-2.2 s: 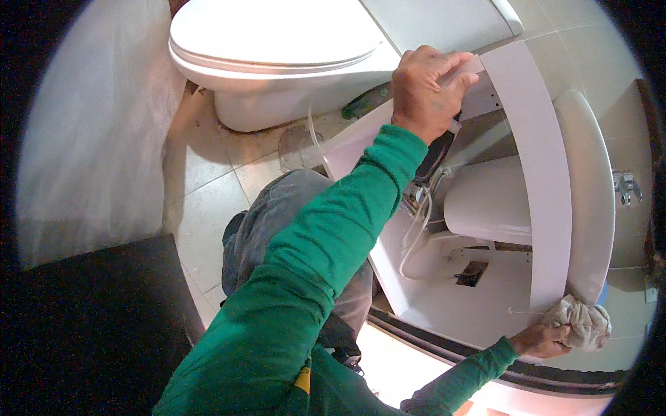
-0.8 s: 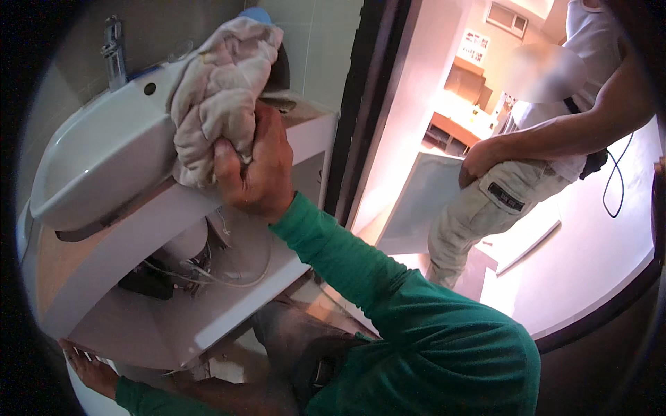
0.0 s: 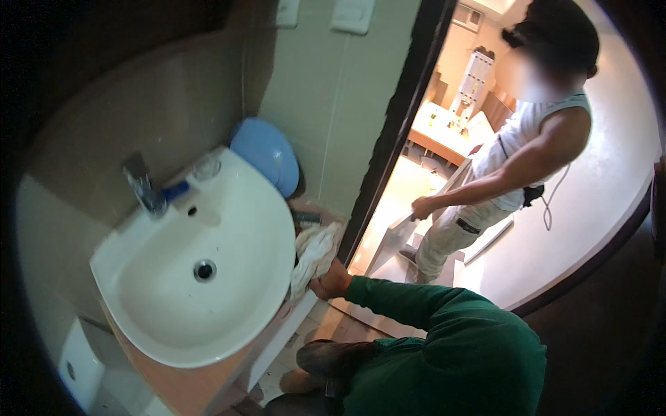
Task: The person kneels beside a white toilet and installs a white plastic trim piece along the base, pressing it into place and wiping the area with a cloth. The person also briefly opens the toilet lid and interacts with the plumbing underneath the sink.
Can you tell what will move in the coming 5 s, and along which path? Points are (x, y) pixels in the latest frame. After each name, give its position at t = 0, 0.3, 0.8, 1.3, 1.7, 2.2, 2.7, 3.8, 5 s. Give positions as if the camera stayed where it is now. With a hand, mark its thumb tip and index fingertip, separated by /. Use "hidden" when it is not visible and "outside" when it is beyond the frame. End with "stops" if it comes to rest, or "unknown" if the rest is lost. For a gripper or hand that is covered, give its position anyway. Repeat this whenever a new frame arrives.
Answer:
crumpled off-white cloth: (313, 257) (312, 269) (398, 329) (408, 346) (393, 393) (399, 405) outside (413, 415) (411, 408)
left hand: (239, 405)/(240, 408) outside outside outside outside outside outside outside outside
right hand: (308, 280)/(296, 258) (311, 293)/(297, 270) (414, 336)/(410, 328) (405, 347)/(409, 345) (394, 397)/(400, 391) (402, 395)/(415, 395) outside (407, 415)/(422, 409) (405, 404)/(416, 406)

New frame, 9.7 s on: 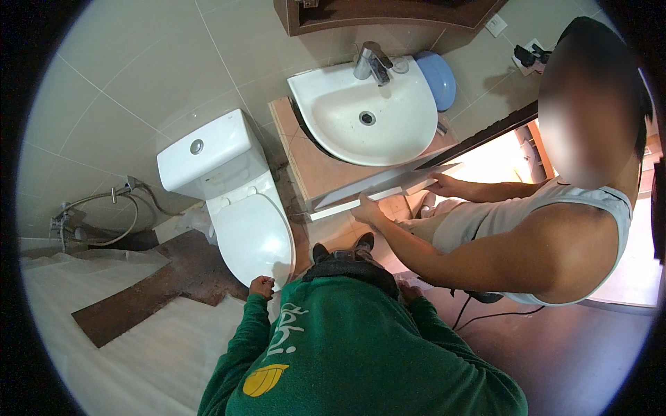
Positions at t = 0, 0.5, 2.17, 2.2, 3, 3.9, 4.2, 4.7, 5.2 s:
crumpled off-white cloth: hidden hidden (413, 235) (409, 227) (428, 3) (384, 13) stops
white toilet lid with seat: (253, 240) (253, 240) (253, 240) (253, 240) (253, 240) (253, 240) (254, 250) (252, 253) (208, 214)
left hand: (273, 279)/(273, 282) (272, 282)/(272, 285) (276, 300)/(275, 299) (273, 305)/(271, 301) (311, 242)/(307, 244) (289, 287)/(304, 300) (280, 276)/(292, 281) (286, 281)/(290, 288) (250, 224)/(238, 218)
right hand: (400, 283)/(404, 291) (401, 292)/(399, 286) (415, 235)/(423, 236) (412, 227)/(420, 226) (448, 8)/outside (317, 163)/(327, 161) (311, 177)/(323, 172) (274, 198)/(274, 185) (215, 231)/(196, 200)

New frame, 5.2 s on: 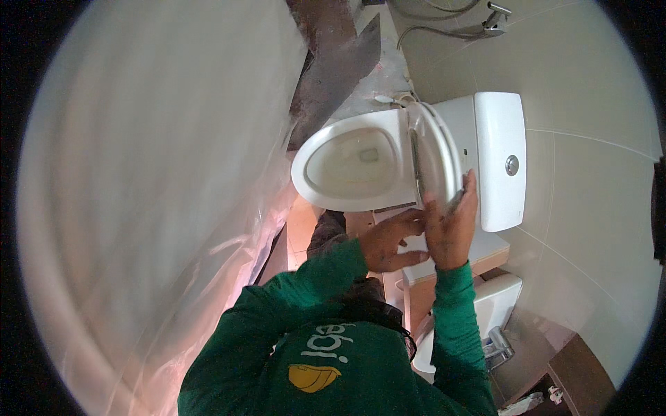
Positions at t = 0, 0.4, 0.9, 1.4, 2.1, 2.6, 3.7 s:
white toilet lid with seat: (437, 156) (460, 166) (471, 162) (479, 167) (390, 152) (362, 155) (362, 155)
left hand: (422, 253)/(429, 222) (177, 343)/(199, 197) (175, 338)/(204, 228) (230, 252)/(262, 198) (503, 374)/(518, 359) (419, 245)/(418, 225) (302, 327)/(307, 322)
right hand: (428, 195)/(473, 173) (475, 181)/(518, 180) (510, 180)/(541, 176) (521, 188)/(542, 181) (358, 193)/(375, 167) (300, 181)/(309, 167) (327, 341)/(321, 338)

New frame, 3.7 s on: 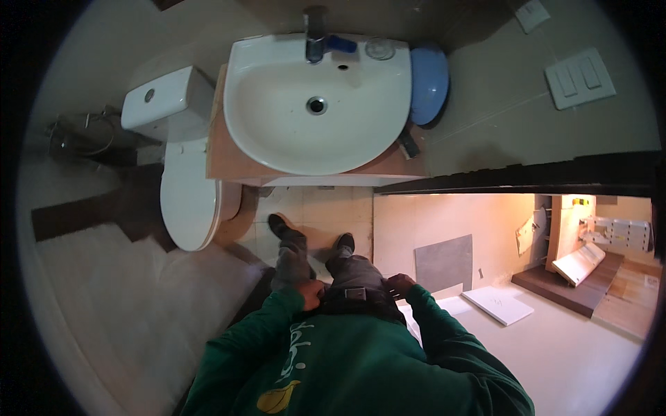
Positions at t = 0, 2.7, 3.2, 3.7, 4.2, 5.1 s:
long white trim strip: hidden (236, 143) (253, 134) (254, 148) (251, 177) (246, 203)
left hand: (317, 301)/(322, 293) (255, 188)/(251, 190) (268, 184)/(267, 181) (265, 200)/(265, 199) (253, 221)/(255, 223) (235, 205)/(224, 197)

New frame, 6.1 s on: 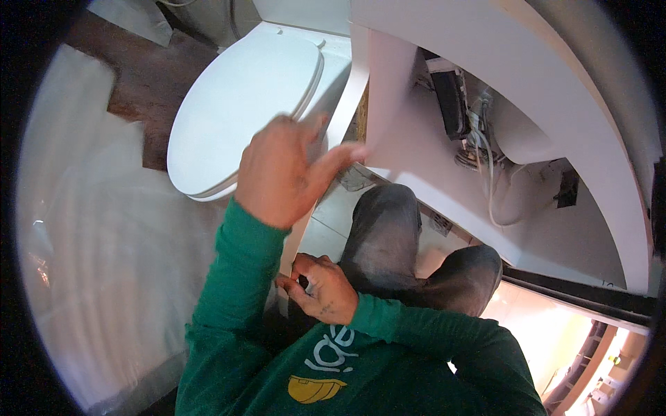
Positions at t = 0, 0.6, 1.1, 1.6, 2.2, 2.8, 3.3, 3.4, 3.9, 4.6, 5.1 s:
long white trim strip: (317, 187) (323, 186) (389, 61) (403, 47) (424, 30) (401, 73) (429, 42) (436, 39) (434, 52) stops
left hand: (356, 146)/(321, 129) (382, 76)/(348, 84) (385, 79)/(360, 77) (384, 84)/(358, 76) (402, 55)/(370, 50) (377, 93)/(351, 89) (395, 64)/(365, 39) (401, 60)/(371, 35) (403, 58)/(377, 35) stops
right hand: (286, 280)/(291, 275) (288, 271)/(300, 266) (344, 163)/(359, 147) (338, 161)/(349, 134) (338, 166)/(347, 142) (336, 214)/(344, 189) (369, 172)/(379, 154) (371, 166)/(384, 151) (384, 159)/(387, 137) (364, 171)/(389, 141) (366, 169)/(387, 138)

